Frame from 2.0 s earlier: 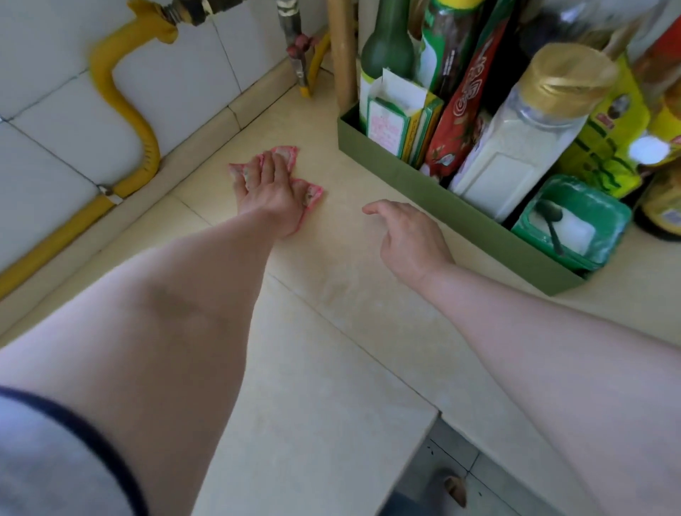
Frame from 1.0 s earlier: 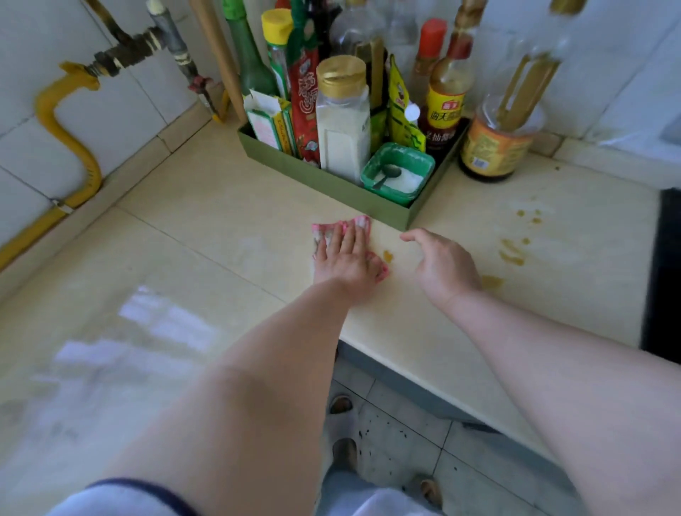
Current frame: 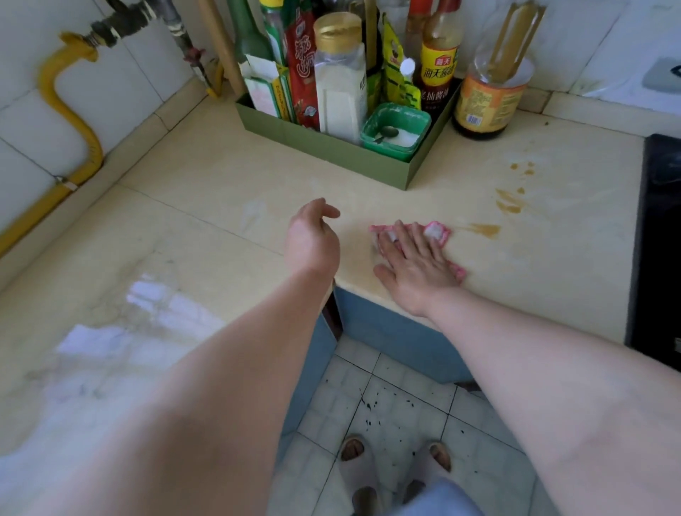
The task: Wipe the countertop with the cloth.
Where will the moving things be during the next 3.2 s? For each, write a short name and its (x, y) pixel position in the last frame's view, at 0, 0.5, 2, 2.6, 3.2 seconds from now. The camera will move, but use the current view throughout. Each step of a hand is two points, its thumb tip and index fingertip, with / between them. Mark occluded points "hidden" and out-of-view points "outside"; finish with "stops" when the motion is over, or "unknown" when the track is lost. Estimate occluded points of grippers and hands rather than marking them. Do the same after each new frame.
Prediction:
pink and white cloth: (421, 247) (465, 216) (534, 289) (588, 316) (604, 207)
left hand: (309, 227)/(331, 212) (408, 203)/(431, 200) (440, 227)/(471, 222) (484, 241)/(515, 242) (518, 178)/(545, 178)
right hand: (378, 259)/(383, 225) (422, 218)/(431, 191) (491, 288)/(519, 258) (540, 306)/(578, 282) (569, 200)/(602, 181)

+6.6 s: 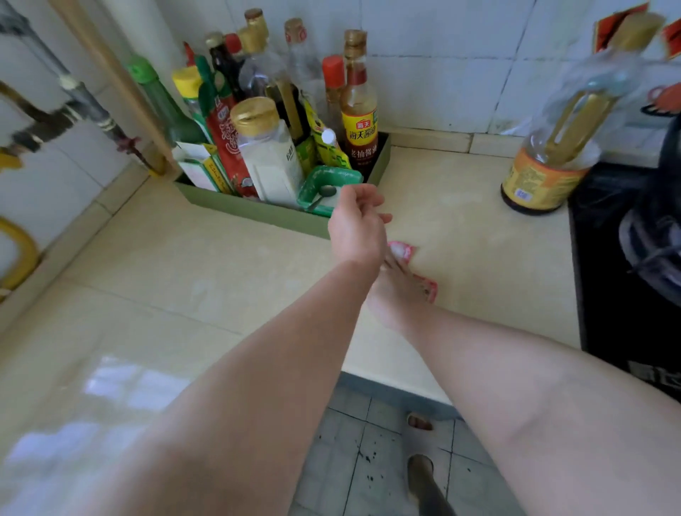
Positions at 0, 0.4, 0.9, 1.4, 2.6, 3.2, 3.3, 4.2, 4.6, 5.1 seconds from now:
pink and white cloth: (406, 266) (444, 360) (466, 365) (401, 289) outside outside outside hidden hidden hidden
left hand: (359, 206)/(375, 193) (362, 291)/(381, 282) (402, 307)/(422, 284) (431, 353)/(424, 285) outside outside outside unknown
right hand: (374, 276)/(370, 249) (427, 388)/(410, 342) (547, 333)/(538, 314) (436, 292)/(411, 285) outside outside outside unknown

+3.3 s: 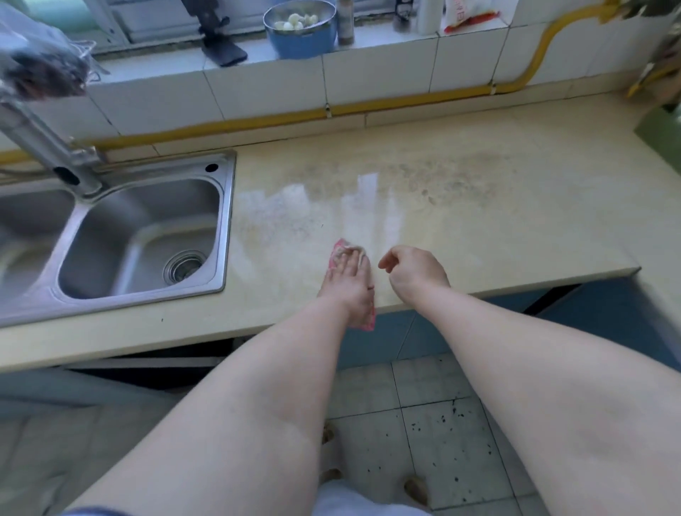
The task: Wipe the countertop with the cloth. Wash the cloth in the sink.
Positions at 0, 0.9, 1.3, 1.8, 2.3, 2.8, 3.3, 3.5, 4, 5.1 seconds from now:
pink and white cloth: (351, 275) (108, 319) (21, 321) outside outside outside outside outside outside (7, 245)
metal faucet lever: hidden (67, 150) (67, 150) (67, 150) (52, 121) (82, 153) (82, 164) stops
left hand: (371, 291)/(361, 249) (90, 369)/(121, 315) outside/(28, 322) outside outside outside outside outside outside outside
right hand: (404, 268)/(379, 262) (78, 293)/(65, 292) (27, 308)/(12, 314) (32, 244)/(31, 252) (54, 156)/(57, 123) (92, 193)/(91, 158) outside outside outside (4, 228)/outside

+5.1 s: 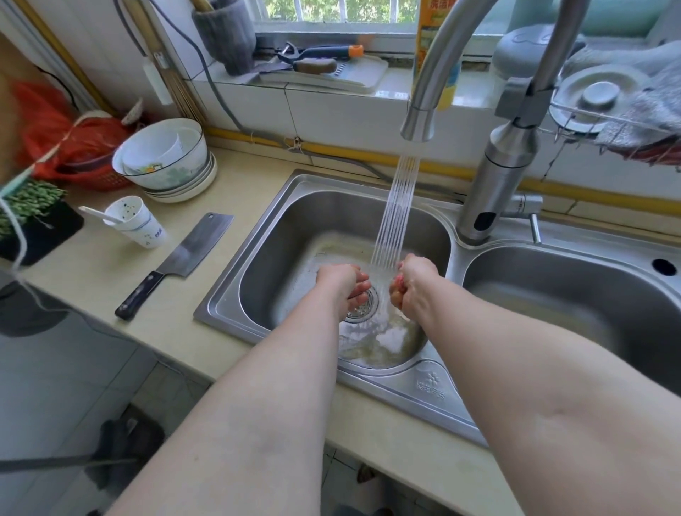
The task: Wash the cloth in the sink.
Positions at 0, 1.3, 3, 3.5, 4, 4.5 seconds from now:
pink and white cloth: (399, 282) (392, 278) (517, 240) (493, 251) (482, 260) (549, 250)
metal faucet lever: (534, 223) (534, 223) (546, 202) (552, 204) (552, 204) hidden
left hand: (357, 278)/(362, 270) (399, 288)/(399, 278) (466, 259)/(471, 261) (468, 242)/(473, 260) (442, 206)/(454, 214) (662, 93)/(659, 120)
right hand: (409, 265)/(396, 265) (389, 257)/(368, 266) (555, 201)/(528, 213) (501, 215)/(491, 228) (505, 254)/(495, 253) (579, 237)/(564, 230)

